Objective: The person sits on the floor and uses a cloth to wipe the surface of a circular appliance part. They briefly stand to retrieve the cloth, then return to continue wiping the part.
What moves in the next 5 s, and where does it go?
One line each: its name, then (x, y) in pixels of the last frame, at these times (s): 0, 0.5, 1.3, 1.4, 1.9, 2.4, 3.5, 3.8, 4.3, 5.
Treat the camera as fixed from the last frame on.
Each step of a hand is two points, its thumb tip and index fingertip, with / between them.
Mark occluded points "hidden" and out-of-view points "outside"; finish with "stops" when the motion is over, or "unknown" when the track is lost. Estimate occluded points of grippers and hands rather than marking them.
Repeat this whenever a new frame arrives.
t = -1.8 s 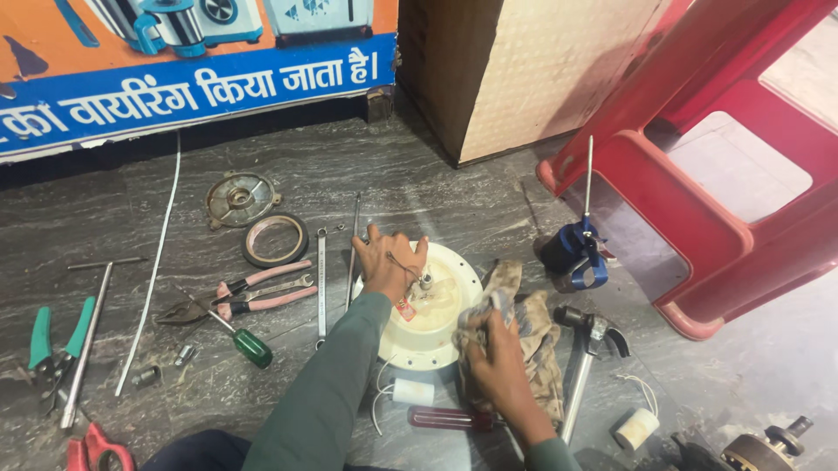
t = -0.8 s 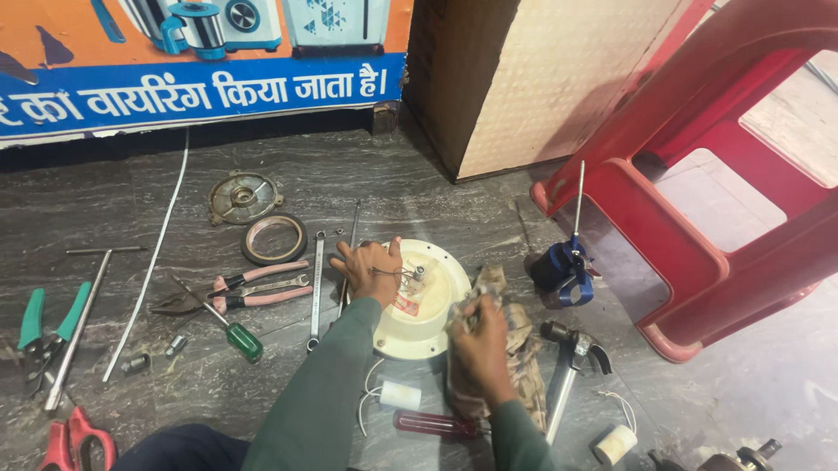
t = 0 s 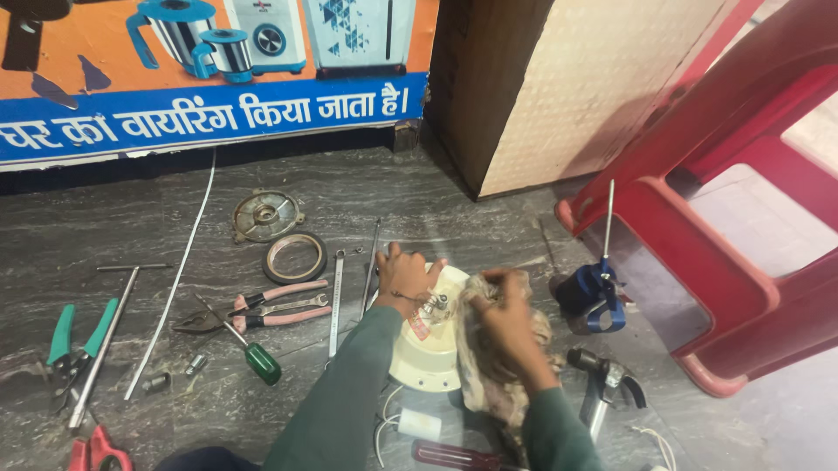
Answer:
cream round fan motor housing: (432, 330) (434, 331) (428, 326) (427, 329) (435, 331) (432, 333) (438, 316) stops
stained beige patterned cloth: (495, 353) (505, 365) (512, 362) (510, 357) (505, 358) (505, 358) (502, 371) (506, 369) (500, 346) (504, 352)
left hand: (442, 259)/(417, 274) (432, 260)/(414, 278) (395, 271)/(390, 278) (379, 272)/(383, 284) (360, 281)/(382, 298) (362, 295)/(396, 296) (362, 279)/(402, 276) stops
right hand: (477, 298)/(489, 280) (465, 322)/(467, 313) (462, 330)/(468, 314) (463, 323)/(467, 308) (469, 326)/(475, 306) (472, 321)/(480, 303) (475, 310)/(483, 298) (471, 329)/(478, 315) (477, 287)/(482, 276) (476, 289)/(478, 277)

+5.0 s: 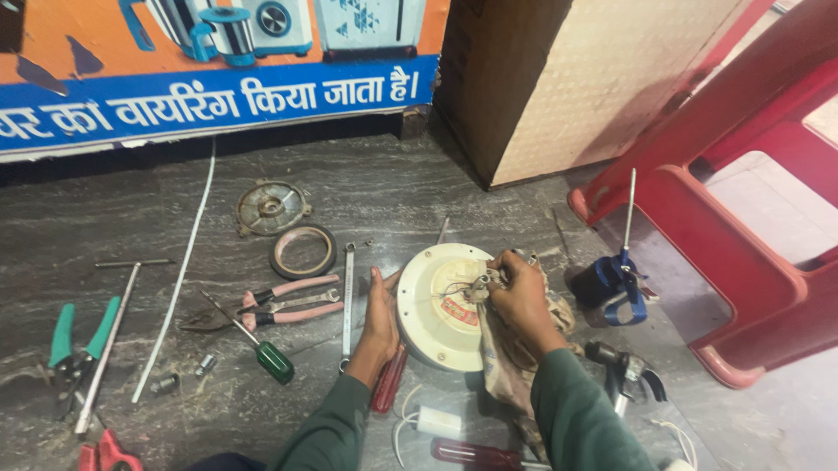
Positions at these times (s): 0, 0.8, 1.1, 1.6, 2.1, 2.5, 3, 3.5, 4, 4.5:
cream round fan motor housing: (449, 306) (454, 304) (459, 299) (458, 301) (461, 301) (465, 320) (464, 323) (471, 327) (471, 313) (464, 294)
stained beige patterned cloth: (519, 345) (529, 373) (519, 361) (520, 334) (527, 359) (540, 356) (543, 360) (559, 366) (546, 357) (530, 343)
left hand: (372, 270)/(410, 269) (376, 268)/(414, 266) (382, 274)/(411, 270) (384, 276)/(413, 272) (386, 274)/(409, 278) (404, 283)/(399, 272) (402, 288)/(410, 273) (419, 288)/(418, 269) (452, 330)/(410, 264) (478, 358)/(423, 277)
right hand: (489, 281)/(491, 269) (474, 328)/(485, 314) (488, 307)/(505, 292) (500, 263)/(511, 254) (492, 313)/(503, 303) (502, 301)/(510, 289) (509, 300)/(517, 285) (505, 345)/(520, 326) (514, 305)/(522, 282) (506, 280)/(514, 258)

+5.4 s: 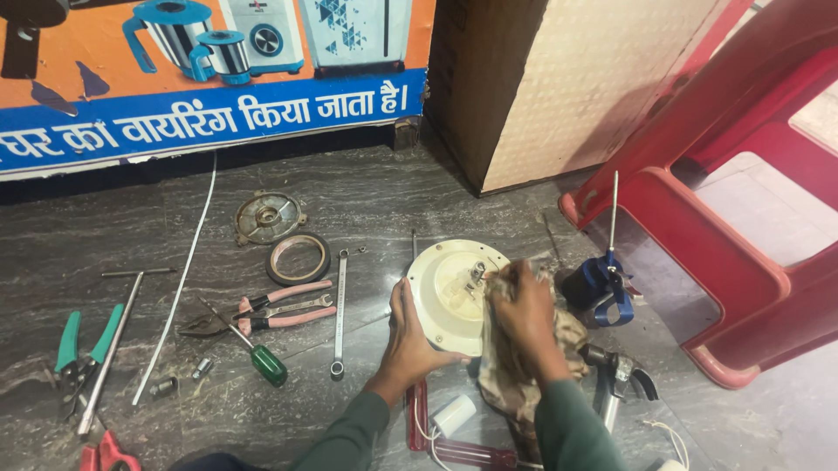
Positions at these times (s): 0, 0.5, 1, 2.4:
left hand: (467, 363)/(401, 279) (466, 362)/(399, 278) (467, 360)/(399, 279) (412, 300)/(378, 275)
right hand: (493, 290)/(509, 270) (496, 283)/(509, 265) (502, 274)/(514, 257) (507, 281)/(522, 259)

